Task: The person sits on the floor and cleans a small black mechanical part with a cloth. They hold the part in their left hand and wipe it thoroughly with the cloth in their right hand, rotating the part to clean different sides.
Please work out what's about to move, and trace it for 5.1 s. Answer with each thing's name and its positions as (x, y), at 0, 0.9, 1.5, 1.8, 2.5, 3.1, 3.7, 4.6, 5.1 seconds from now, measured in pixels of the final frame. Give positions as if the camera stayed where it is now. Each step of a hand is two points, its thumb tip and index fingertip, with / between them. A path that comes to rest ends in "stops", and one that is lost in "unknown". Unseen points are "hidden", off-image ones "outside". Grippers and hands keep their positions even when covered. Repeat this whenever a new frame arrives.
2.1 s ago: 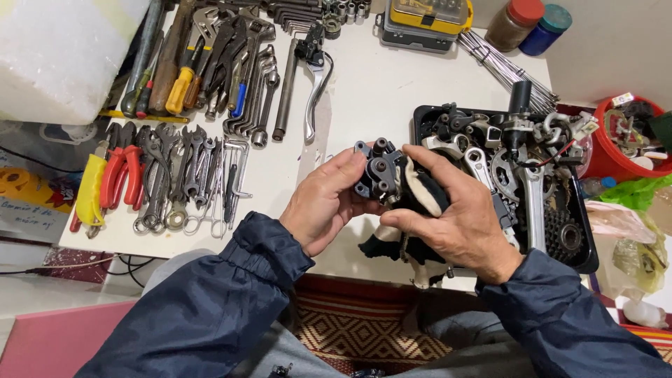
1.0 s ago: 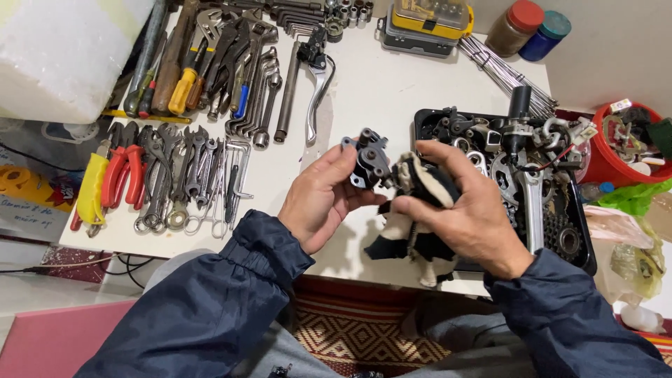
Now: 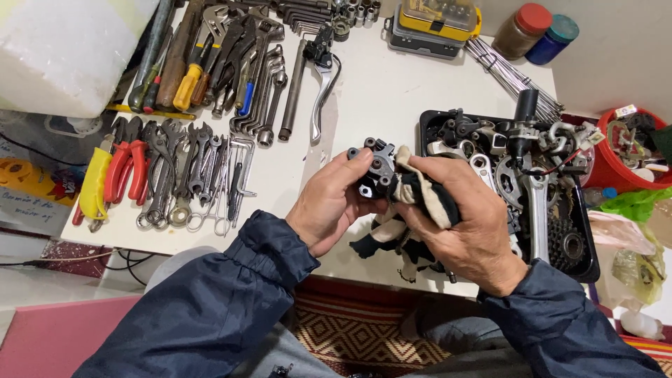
black mechanical brake caliper: (377, 170) (374, 185) (370, 188) (359, 179) (349, 169) (350, 175) (354, 178) (354, 173) (364, 166)
black and cream cloth: (414, 210) (402, 224) (401, 225) (397, 222) (392, 230) (374, 224) (364, 227) (380, 214) (390, 234)
left hand: (367, 152)/(384, 164) (378, 156)/(374, 184) (386, 169)/(378, 188) (361, 154)/(363, 166) (344, 142)/(343, 159) (349, 145)/(346, 169) (347, 148)/(365, 157) (355, 146)/(362, 152) (371, 163)/(362, 142)
right hand: (403, 202)/(412, 159) (392, 212)/(397, 163) (392, 214)/(400, 173) (383, 211)/(406, 186) (398, 201)/(402, 189) (361, 211)/(365, 191) (354, 214)/(355, 197) (377, 201)/(386, 162) (388, 190)/(394, 184)

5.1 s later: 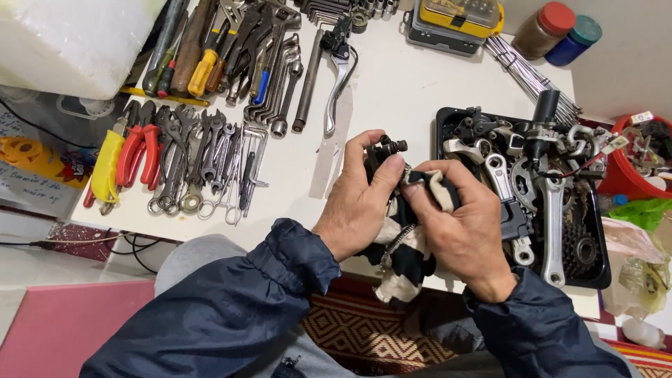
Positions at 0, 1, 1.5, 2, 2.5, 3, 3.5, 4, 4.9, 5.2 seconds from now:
black mechanical brake caliper: (384, 161) (384, 181) (392, 175) (381, 169) (383, 170) (392, 177) (396, 181) (403, 179) (388, 172) (385, 175)
black and cream cloth: (407, 231) (402, 225) (417, 220) (407, 227) (436, 200) (413, 211) (418, 226) (412, 232) (422, 210) (414, 220)
left hand: (394, 158)/(382, 136) (391, 156)/(386, 180) (385, 144)/(402, 177) (371, 137)/(391, 173) (389, 146)/(393, 163) (388, 141)/(405, 174) (393, 142)/(406, 187) (400, 159)/(386, 198) (379, 129)/(406, 179) (374, 130)/(397, 177)
right hand: (408, 186)/(414, 181) (405, 204)/(401, 187) (418, 193)/(418, 171) (392, 209)/(394, 194) (453, 168)/(466, 155) (404, 199)/(411, 170) (427, 177)/(427, 166) (419, 181)/(419, 177) (435, 169)/(435, 151) (414, 186)/(414, 173)

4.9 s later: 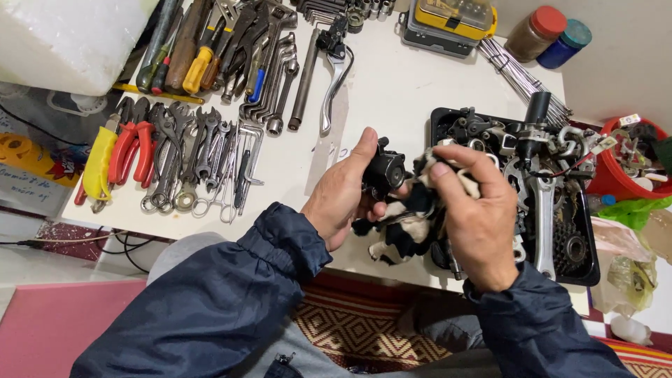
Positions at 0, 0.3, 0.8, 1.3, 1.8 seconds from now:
black mechanical brake caliper: (384, 170) (382, 173) (388, 177) (397, 189) (392, 185)
black and cream cloth: (418, 208) (410, 218) (414, 223) (422, 214) (422, 215)
left hand: (375, 127)/(402, 177) (371, 128)/(392, 175) (383, 134)/(402, 181) (399, 142)/(406, 191) (392, 145)/(408, 170)
right hand: (430, 168)/(431, 150) (409, 184)/(410, 171) (413, 181)/(417, 164) (433, 166)/(426, 155) (432, 176)/(430, 168)

